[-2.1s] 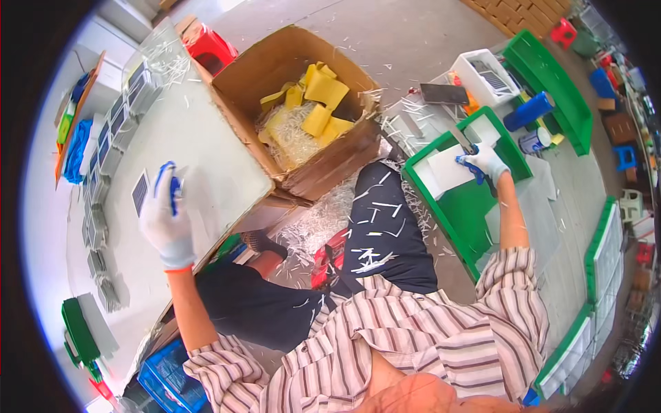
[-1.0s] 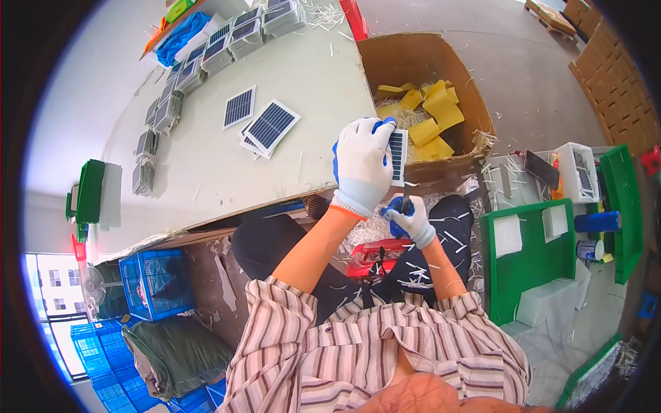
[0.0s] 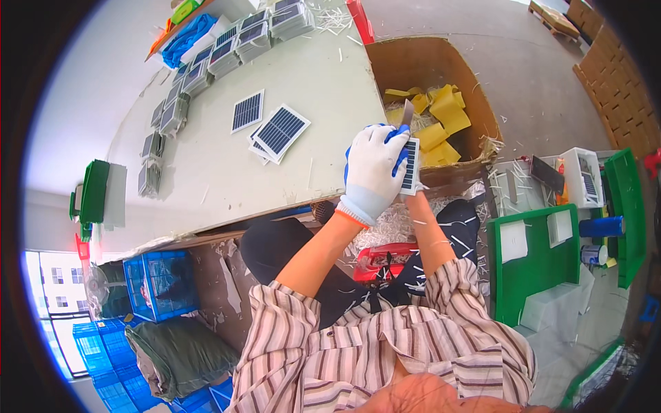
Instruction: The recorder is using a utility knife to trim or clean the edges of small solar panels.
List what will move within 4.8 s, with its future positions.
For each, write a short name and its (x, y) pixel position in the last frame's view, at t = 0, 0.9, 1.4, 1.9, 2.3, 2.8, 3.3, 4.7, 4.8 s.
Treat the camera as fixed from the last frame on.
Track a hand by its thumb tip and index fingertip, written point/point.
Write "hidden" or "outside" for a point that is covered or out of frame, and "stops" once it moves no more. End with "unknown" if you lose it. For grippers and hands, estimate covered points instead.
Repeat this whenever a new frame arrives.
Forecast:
utility knife: (406, 120) (417, 189) (421, 188) (419, 187) (418, 186) (392, 227) hidden (419, 181) (416, 195)
small white-framed solar panel: (407, 165) (406, 165) (405, 164) (408, 167) (397, 167) (404, 168) (414, 168) (390, 174) (396, 174)
left hand: (400, 159)/(405, 129) (389, 153)/(397, 135) (394, 152)/(394, 127) (396, 155)/(400, 132) (389, 160)/(393, 134) (392, 154)/(401, 133) (400, 156)/(405, 133) (383, 166)/(384, 133) (385, 171)/(391, 139)
right hand: (402, 139)/(392, 135) (391, 200)/(394, 202) (398, 192)/(411, 182) (392, 149)/(391, 138) (400, 189)/(398, 184) (382, 228)/(384, 219) (389, 151)/(396, 141) (398, 195)/(400, 189) (396, 205)/(398, 199)

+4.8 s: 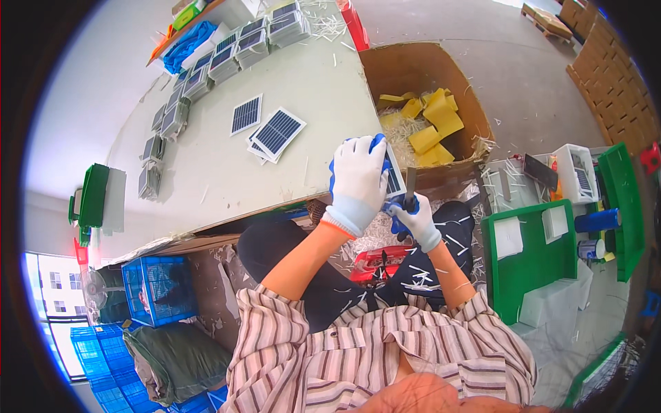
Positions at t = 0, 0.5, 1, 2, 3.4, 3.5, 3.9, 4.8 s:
utility knife: (410, 193) (411, 183) (411, 185) (484, 179) (444, 247) (437, 243) (416, 166) (407, 204)
small white-framed solar panel: (389, 170) (398, 169) (400, 164) (439, 188) (508, 235) stops
small white-framed solar panel: (278, 133) (278, 133) (278, 133) (278, 133) (294, 131) (296, 130) (376, 144) (396, 156)
left hand: (379, 169)/(383, 139) (386, 153)/(396, 137) (391, 157)/(392, 134) (375, 169)/(370, 135) (298, 146)/(282, 119) (304, 143)/(293, 119) (359, 167)/(370, 143) (382, 148)/(390, 127)
right hand: (391, 204)/(394, 198) (388, 192)/(387, 191) (389, 184)/(402, 174) (456, 197)/(458, 193) (434, 253)/(432, 258) (429, 250)/(427, 253) (402, 176)/(402, 173) (387, 212)/(390, 213)

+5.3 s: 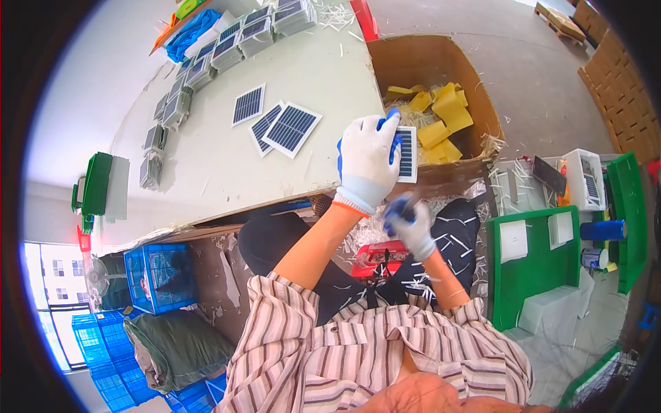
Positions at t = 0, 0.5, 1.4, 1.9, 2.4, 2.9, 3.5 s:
utility knife: (406, 209) (409, 203) (414, 194) (405, 208) (396, 222) (390, 226) (382, 230)
right hand: (385, 219)/(390, 204) (385, 150)/(386, 140) (391, 197)/(402, 185) (397, 153)/(394, 148) (386, 220)/(387, 212) (394, 154)/(397, 142) (376, 230)/(378, 224)

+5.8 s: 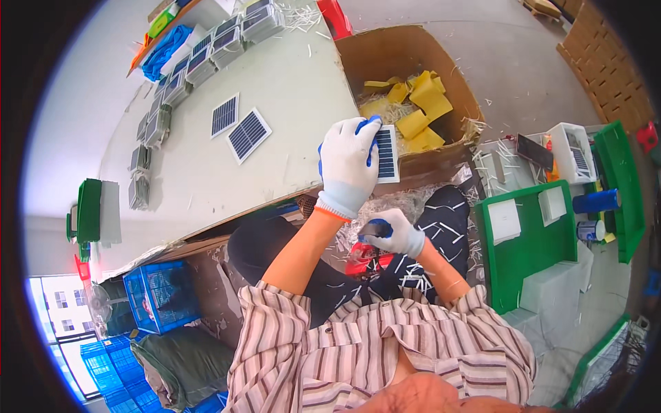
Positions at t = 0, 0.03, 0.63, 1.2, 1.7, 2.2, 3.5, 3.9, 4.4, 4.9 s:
utility knife: (376, 229) (378, 224) (386, 111) (381, 212) (393, 188) (405, 163) (371, 232) (401, 137) (431, 170) (531, 208)
small white-framed solar panel: (384, 154) (383, 153) (387, 158) (381, 157) (405, 153) (376, 154) (375, 156) (380, 147) (387, 166) (511, 222)
small white-framed solar panel: (249, 135) (249, 135) (249, 135) (249, 135) (249, 135) (249, 135) (249, 135) (249, 135) (249, 135) (362, 156)
left hand: (371, 147)/(375, 124) (371, 147)/(373, 124) (377, 151)/(377, 121) (367, 143)/(371, 118) (400, 145)/(401, 120) (365, 146)/(375, 121) (368, 146)/(372, 120) (373, 145)/(374, 118) (349, 137)/(340, 110) (339, 161)/(344, 133)
right hand: (376, 214)/(375, 205) (376, 212)/(375, 201) (389, 138)/(370, 130) (368, 216)/(369, 205) (396, 137)/(384, 135) (379, 183)/(377, 177) (368, 227)/(364, 220) (381, 151)/(382, 138) (425, 175)/(421, 155) (521, 216)/(526, 221)

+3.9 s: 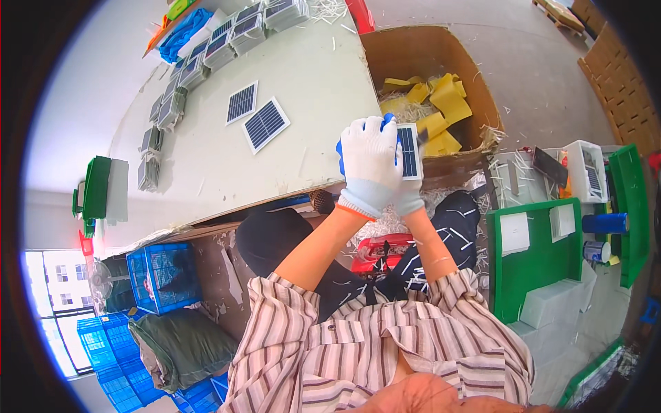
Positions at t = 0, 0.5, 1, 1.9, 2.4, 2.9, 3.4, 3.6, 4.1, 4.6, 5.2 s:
utility knife: (420, 139) (449, 176) (540, 223) (404, 210) (408, 197) (412, 185) (422, 148) (421, 155) (418, 175) (395, 222) (410, 137)
small white-framed solar panel: (407, 152) (413, 169) (519, 235) stops
small white-framed solar panel: (266, 125) (266, 125) (382, 156) (410, 152) (414, 159) (406, 158) (411, 146) (405, 162) (405, 165) (401, 163) (397, 150)
left hand: (393, 146)/(397, 119) (370, 136)/(363, 107) (357, 158)/(365, 131) (398, 139)/(402, 114) (403, 149)/(409, 121) (387, 144)/(393, 119) (394, 141)/(401, 112) (396, 154)/(404, 126) (390, 147)/(413, 132) (389, 144)/(406, 127) (383, 144)/(390, 121)
right hand: (400, 151)/(401, 138) (442, 181)/(440, 160) (530, 230)/(535, 235) (388, 212)/(393, 204) (393, 141)/(393, 126) (384, 195)/(386, 189) (388, 151)/(404, 140) (403, 133)/(391, 131) (395, 185)/(392, 179) (379, 226)/(385, 218) (380, 150)/(397, 136)

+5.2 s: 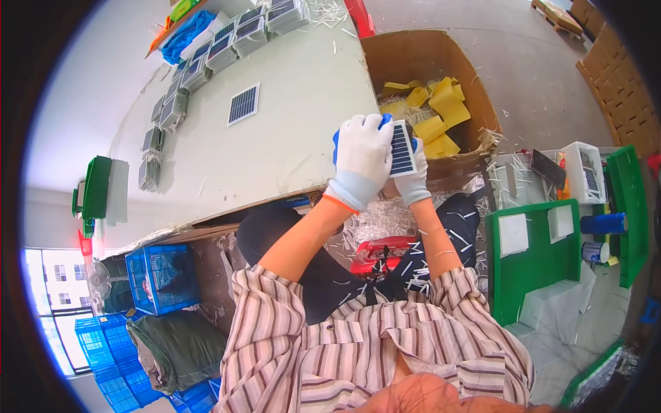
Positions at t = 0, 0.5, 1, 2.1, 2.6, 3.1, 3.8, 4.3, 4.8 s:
utility knife: (412, 139) (410, 191) (421, 166) (438, 170) (550, 230) (492, 199) (412, 182) (415, 169) (408, 166)
small white-framed solar panel: (400, 149) (393, 155) (408, 157) (402, 162) (523, 234) (515, 233) stops
small white-framed solar panel: (243, 104) (243, 104) (243, 104) (243, 104) (356, 137) (397, 155) (398, 153) (397, 151) (379, 157)
left hand: (385, 145)/(393, 122) (384, 148)/(397, 126) (401, 147)/(407, 124) (368, 120)/(363, 89) (333, 138)/(351, 112) (373, 153)/(380, 123) (384, 144)/(393, 120) (388, 145)/(389, 114) (385, 149)/(386, 118)
right hand: (382, 152)/(400, 138) (390, 191)/(395, 187) (395, 174)/(398, 174) (432, 176)/(436, 154) (535, 235)/(541, 242) (476, 200)/(486, 198) (388, 195)/(392, 194) (392, 176)/(408, 158) (395, 159)/(392, 152)

